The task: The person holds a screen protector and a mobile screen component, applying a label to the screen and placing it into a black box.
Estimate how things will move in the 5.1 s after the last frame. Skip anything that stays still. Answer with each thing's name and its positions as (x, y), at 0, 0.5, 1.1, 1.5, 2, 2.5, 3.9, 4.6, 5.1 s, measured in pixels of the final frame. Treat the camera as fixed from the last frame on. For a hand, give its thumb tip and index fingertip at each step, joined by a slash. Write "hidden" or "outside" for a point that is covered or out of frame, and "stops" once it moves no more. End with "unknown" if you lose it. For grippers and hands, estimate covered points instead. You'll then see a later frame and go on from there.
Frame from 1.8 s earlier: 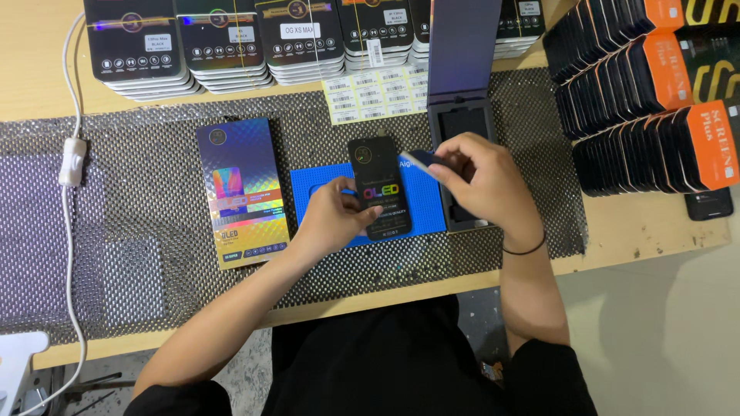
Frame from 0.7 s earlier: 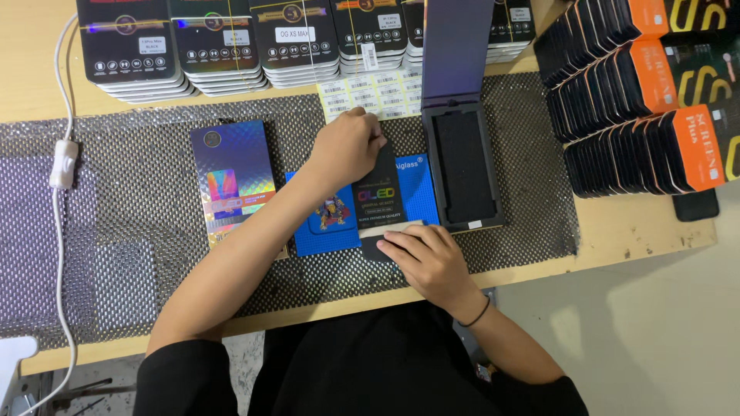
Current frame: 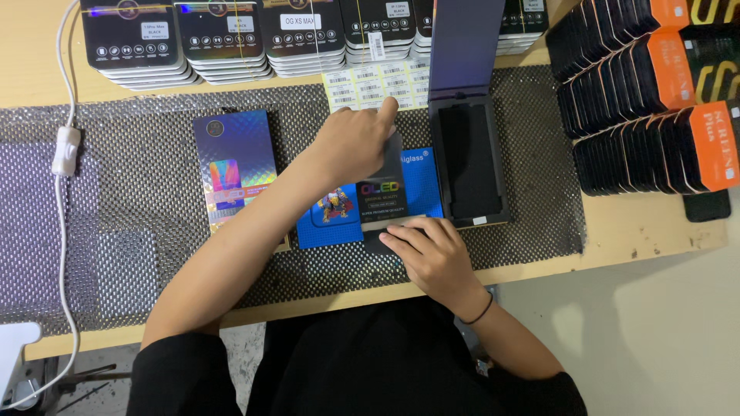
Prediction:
phone screen with black OLED film: (379, 185) (379, 184) (377, 183) (375, 181) (374, 186) (376, 185) (366, 179) (366, 170) (344, 174)
black squeegee with felt edge: (390, 236) (390, 234) (377, 216) (371, 195) (364, 173) (381, 139) (505, 157) (464, 160) (464, 160)
left hand: (379, 138)/(383, 124) (383, 134)/(383, 121) (387, 129)/(383, 118) (383, 126)/(380, 116) (373, 120)/(376, 110) (375, 113)/(375, 107) (350, 138)/(345, 135) (331, 131)/(327, 105) (322, 142)/(343, 116)
right hand: (399, 240)/(384, 236) (403, 240)/(381, 233) (393, 221)/(373, 217) (384, 197)/(373, 200) (381, 172)/(374, 178) (378, 155)/(380, 162) (518, 146)/(521, 133) (398, 165)/(384, 154) (356, 197)/(356, 179)

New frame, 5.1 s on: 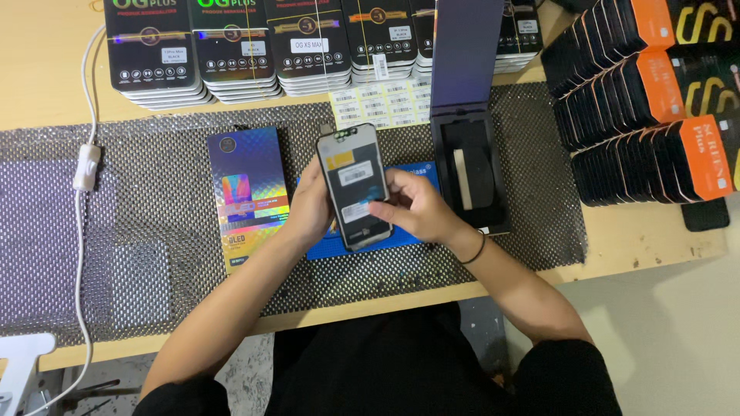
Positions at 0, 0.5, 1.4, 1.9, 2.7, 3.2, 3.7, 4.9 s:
phone screen with black OLED film: (355, 187) (363, 164) (347, 167) (354, 174) (348, 176) (350, 178) (346, 177) (356, 180)
left hand: (334, 158)/(354, 133) (351, 174)/(356, 149) (359, 210)/(319, 135) (360, 213)/(324, 142) (366, 204)/(326, 152) (361, 205)/(327, 155) (366, 205)/(321, 150) (369, 216)/(329, 152)
right hand: (366, 209)/(367, 192) (378, 203)/(379, 182) (381, 220)/(383, 189) (389, 215)/(399, 197) (396, 208)/(387, 213) (394, 208)/(386, 211) (397, 209)/(388, 209) (388, 213)/(396, 212)

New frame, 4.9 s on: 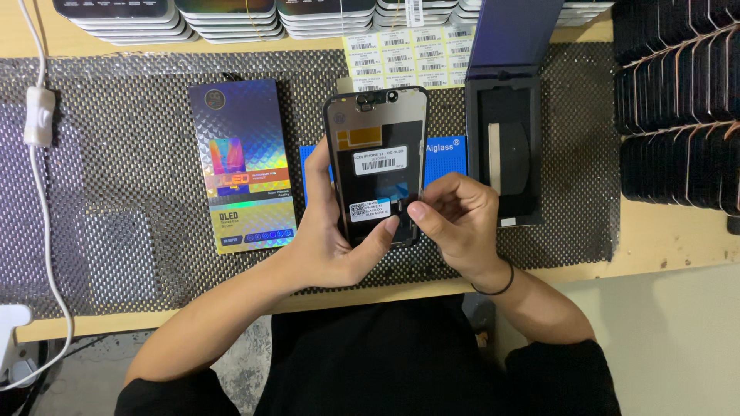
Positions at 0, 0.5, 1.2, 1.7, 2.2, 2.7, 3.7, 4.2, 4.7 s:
phone screen with black OLED film: (377, 165) (377, 165) (374, 163) (367, 167) (365, 169) (363, 162) (376, 149) (373, 147) (349, 189)
black squeegee with felt edge: (509, 158) (509, 158) (509, 158) (509, 158) (509, 158) (509, 158) (518, 160) (455, 203) (479, 242)
left hand: (393, 219)/(346, 131) (391, 219)/(347, 132) (365, 189)/(350, 125) (384, 188)/(349, 145) (384, 194)/(345, 144) (363, 172)/(346, 136) (374, 151)/(370, 115) (360, 148)/(357, 107) (346, 174)/(391, 194)
right hand: (412, 206)/(421, 204) (412, 204)/(420, 202) (405, 198)/(418, 195) (399, 207)/(412, 200) (394, 211)/(409, 202) (396, 200)/(408, 191) (497, 160)/(528, 126) (447, 166)/(450, 140) (407, 177)/(390, 146)

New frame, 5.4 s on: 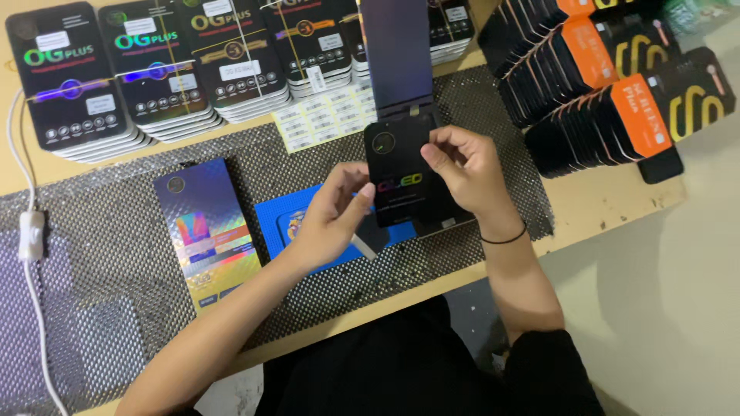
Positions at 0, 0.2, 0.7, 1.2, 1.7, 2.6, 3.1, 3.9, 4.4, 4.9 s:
phone screen with black OLED film: (402, 171) (425, 164) (427, 168) (426, 169) (424, 169) (436, 164) (456, 156) (425, 162) (424, 165) (433, 172)
left hand: (370, 190)/(376, 172) (407, 185)/(403, 169) (413, 185)/(402, 168) (411, 187)/(401, 166) (409, 178)/(402, 160) (432, 122)/(419, 117) (437, 138)/(438, 152) (389, 135)/(393, 136) (373, 104)/(369, 94) (374, 106)/(371, 89)
right hand: (423, 147)/(424, 150) (447, 135)/(447, 139) (442, 152)/(445, 141) (440, 157)/(440, 145) (431, 161)/(435, 146) (428, 176)/(447, 139) (457, 154)/(453, 132) (410, 178)/(435, 146) (411, 182)/(432, 151) (463, 150)/(458, 139)

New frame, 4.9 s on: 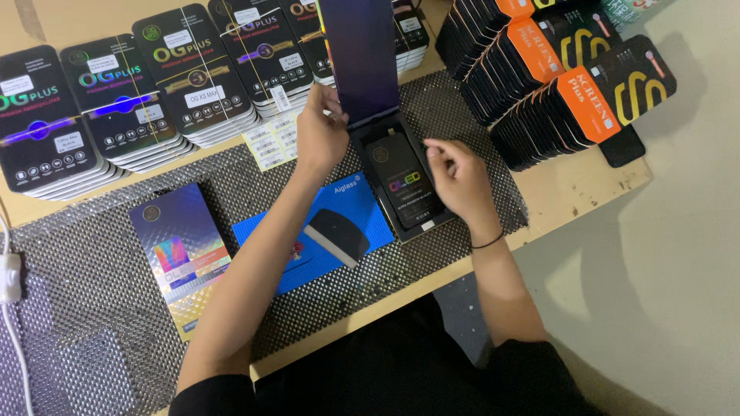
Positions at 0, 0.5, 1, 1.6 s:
left hand: (341, 118)/(336, 101) (351, 149)/(359, 149) (288, 175)/(289, 165) (207, 214)/(174, 191)
right hand: (429, 153)/(424, 143) (428, 183)/(431, 159) (382, 210)/(406, 160) (372, 209)/(401, 167)

